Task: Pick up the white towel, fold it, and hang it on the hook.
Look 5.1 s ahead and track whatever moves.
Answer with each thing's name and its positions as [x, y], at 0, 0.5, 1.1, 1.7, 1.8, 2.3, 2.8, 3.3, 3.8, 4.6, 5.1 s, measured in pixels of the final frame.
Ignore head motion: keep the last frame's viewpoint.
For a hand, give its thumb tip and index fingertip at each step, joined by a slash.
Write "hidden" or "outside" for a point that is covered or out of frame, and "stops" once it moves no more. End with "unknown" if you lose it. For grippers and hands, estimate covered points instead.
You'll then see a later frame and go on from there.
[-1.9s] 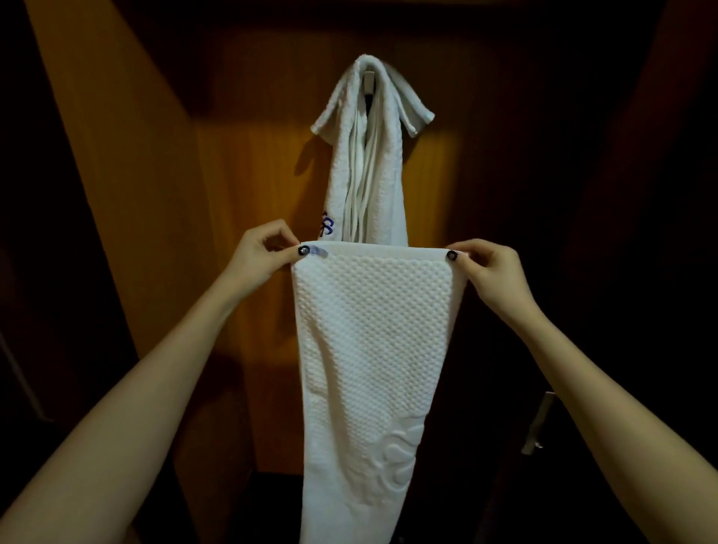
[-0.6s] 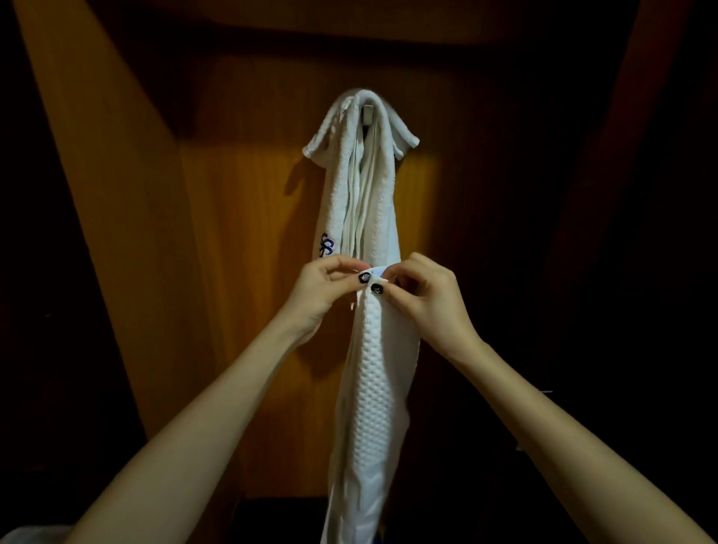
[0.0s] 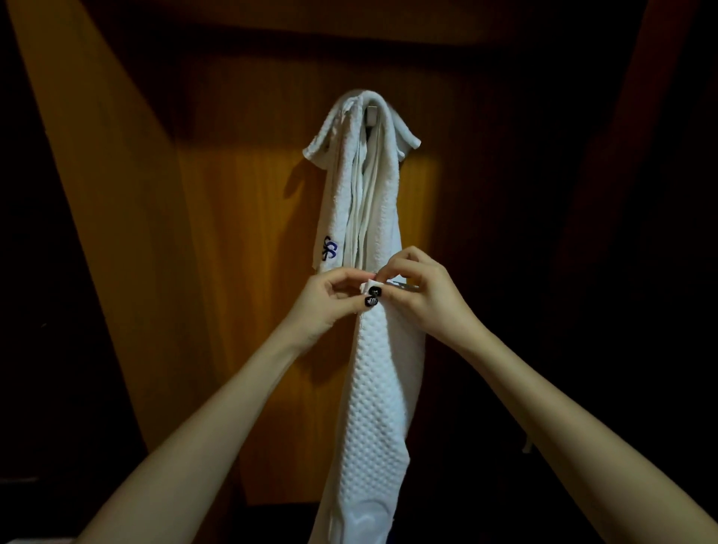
white waffle-textured towel: [376, 426] [365, 414] [380, 397] [422, 380] [422, 370] [398, 358] [398, 367] [366, 390] [386, 396] [468, 334] [509, 360]
left hand: [376, 302]/[379, 278] [340, 288]/[337, 272] [349, 261]/[369, 252] [414, 254]/[418, 218] [417, 233]/[422, 195] [372, 206]/[377, 182] [372, 297]/[384, 257] [345, 314]/[367, 314] [371, 333]/[387, 294] [450, 240]/[435, 179] [466, 248]/[467, 197]
right hand: [374, 289]/[374, 284] [392, 295]/[414, 296] [404, 244]/[392, 235] [451, 219]/[473, 191] [445, 254]/[478, 207] [414, 274]/[409, 249] [411, 277]/[405, 264] [404, 273]/[393, 257] [433, 251]/[426, 245] [474, 296]/[513, 233] [520, 281]/[541, 219]

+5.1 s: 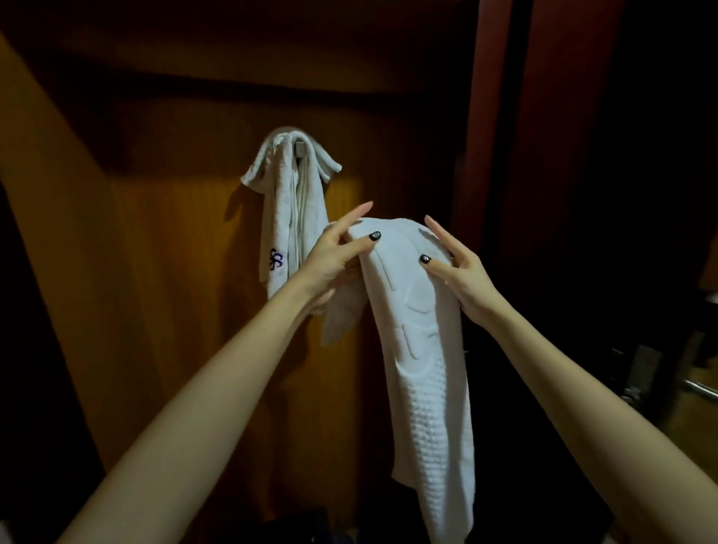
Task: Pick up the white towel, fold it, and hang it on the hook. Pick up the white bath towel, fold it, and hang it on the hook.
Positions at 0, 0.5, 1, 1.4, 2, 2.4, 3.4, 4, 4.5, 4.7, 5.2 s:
white waffle-textured towel: [417, 314] [357, 287] [310, 202] [310, 122] [286, 132] [291, 127] [298, 129] [297, 131] [332, 210] stops
left hand: [378, 240]/[375, 205] [309, 229]/[285, 187] [256, 147]/[222, 97] [249, 111]/[228, 76] [242, 176]/[235, 149] [254, 173]/[240, 147] [273, 156]/[274, 137] [277, 176]/[282, 165] [272, 400]/[279, 378] [282, 480]/[292, 454] outside
right hand: [418, 259]/[424, 216] [350, 252]/[352, 200] [334, 187]/[325, 154] [342, 104]/[327, 91] [304, 128]/[303, 111] [324, 145]/[332, 116] [325, 165]/[323, 141] [310, 195]/[315, 173] [323, 414]/[324, 389] [340, 507]/[337, 475] outside

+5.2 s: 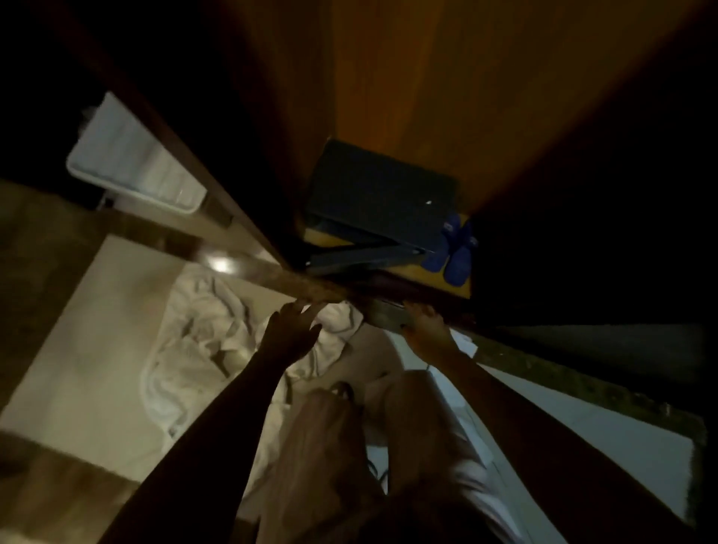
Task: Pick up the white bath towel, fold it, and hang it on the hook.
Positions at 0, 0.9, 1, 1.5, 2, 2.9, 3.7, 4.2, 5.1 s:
smooth white towel: [320, 342] [320, 342] [320, 342] [319, 306] [322, 318] [618, 61] hidden outside outside
left hand: [319, 324]/[324, 298] [333, 316]/[334, 301] [329, 314]/[331, 299] [319, 309]/[323, 299] [307, 278]/[312, 260] unknown
right hand: [404, 323]/[407, 298] [358, 308]/[353, 297] [353, 307]/[348, 297] [344, 303]/[340, 298] [363, 258]/[352, 253] unknown

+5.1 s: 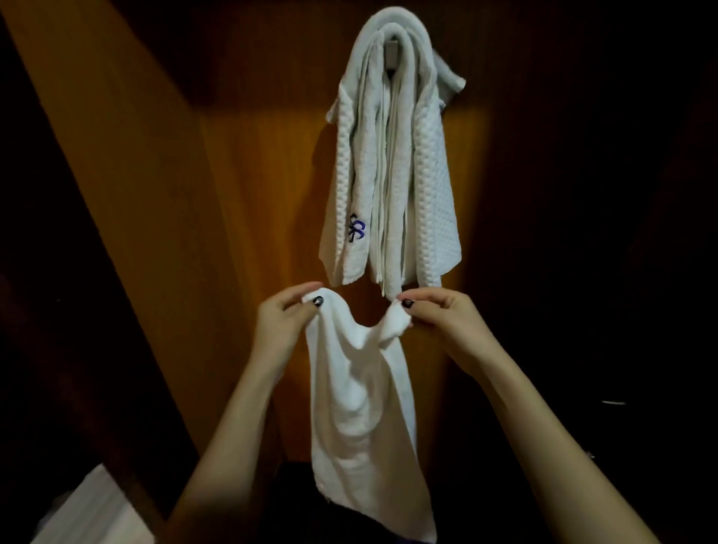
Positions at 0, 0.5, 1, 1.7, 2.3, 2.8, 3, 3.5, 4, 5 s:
smooth white towel: [365, 415] [378, 429] [360, 412] [339, 376] [361, 388] [347, 392] [349, 383] [352, 413] [360, 411] [360, 388]
left hand: [318, 300]/[321, 282] [372, 332]/[364, 294] [349, 294]/[355, 285] [297, 269]/[300, 261] [297, 274]/[298, 266] [291, 274]/[291, 270] [285, 278]/[298, 276] [313, 316]/[318, 304] [329, 289]/[345, 292] [339, 285]/[346, 281]
right hand: [405, 308]/[394, 298] [388, 298]/[376, 301] [383, 311]/[378, 311] [385, 298]/[413, 305] [397, 268]/[416, 274] [391, 272]/[396, 269] [393, 268]/[394, 273] [389, 309]/[374, 308] [358, 306]/[363, 303] [342, 284]/[381, 286]

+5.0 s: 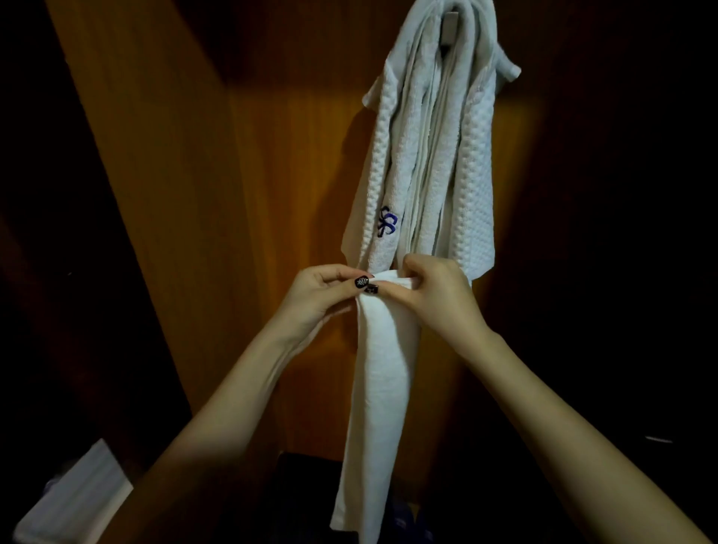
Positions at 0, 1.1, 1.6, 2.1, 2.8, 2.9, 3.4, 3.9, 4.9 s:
smooth white towel: [379, 398] [377, 414] [393, 394] [380, 379] [356, 398] [340, 403] [321, 449] [387, 395] outside
left hand: [365, 283]/[373, 280] [383, 326]/[384, 289] [408, 296]/[415, 262] [371, 214]/[374, 173] [379, 216]/[375, 103] [380, 204]/[378, 105] [353, 208]/[361, 99] [340, 188]/[332, 75] outside
right hand: [368, 282]/[409, 288] [404, 234]/[421, 231] [454, 195]/[484, 140] [407, 316]/[401, 276] [414, 293]/[443, 241] [418, 293]/[458, 228] [364, 372]/[402, 278] [398, 377]/[380, 340] outside

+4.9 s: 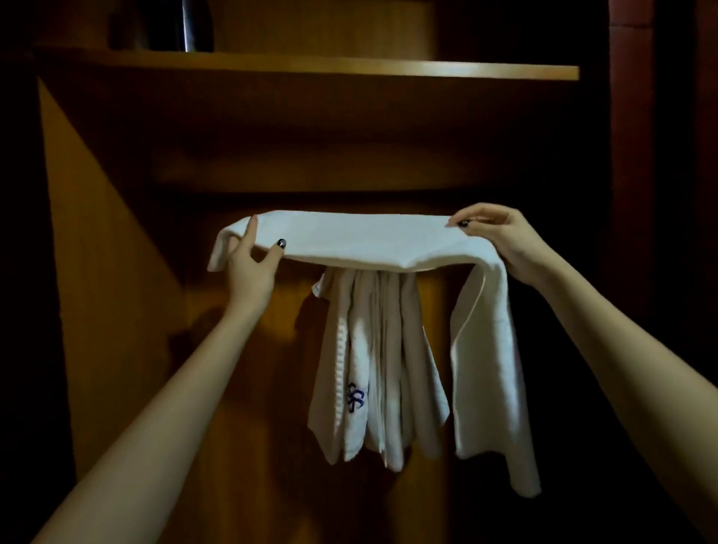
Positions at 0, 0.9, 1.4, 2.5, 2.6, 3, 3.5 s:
smooth white towel: [393, 241] [374, 231] [376, 228] [397, 229] [391, 232] [387, 229] [376, 227]
left hand: [278, 239]/[251, 215] [274, 295]/[284, 283] [318, 287]/[320, 275] [310, 270]/[314, 259] [312, 279]/[314, 266] [315, 294]/[316, 279] [343, 245]/[350, 230]
right hand: [462, 227]/[449, 224] [392, 233]/[386, 237] [414, 263]/[410, 261] [446, 248]/[442, 237] [431, 264]/[424, 256] [424, 253]/[419, 240] [411, 261]/[400, 244]

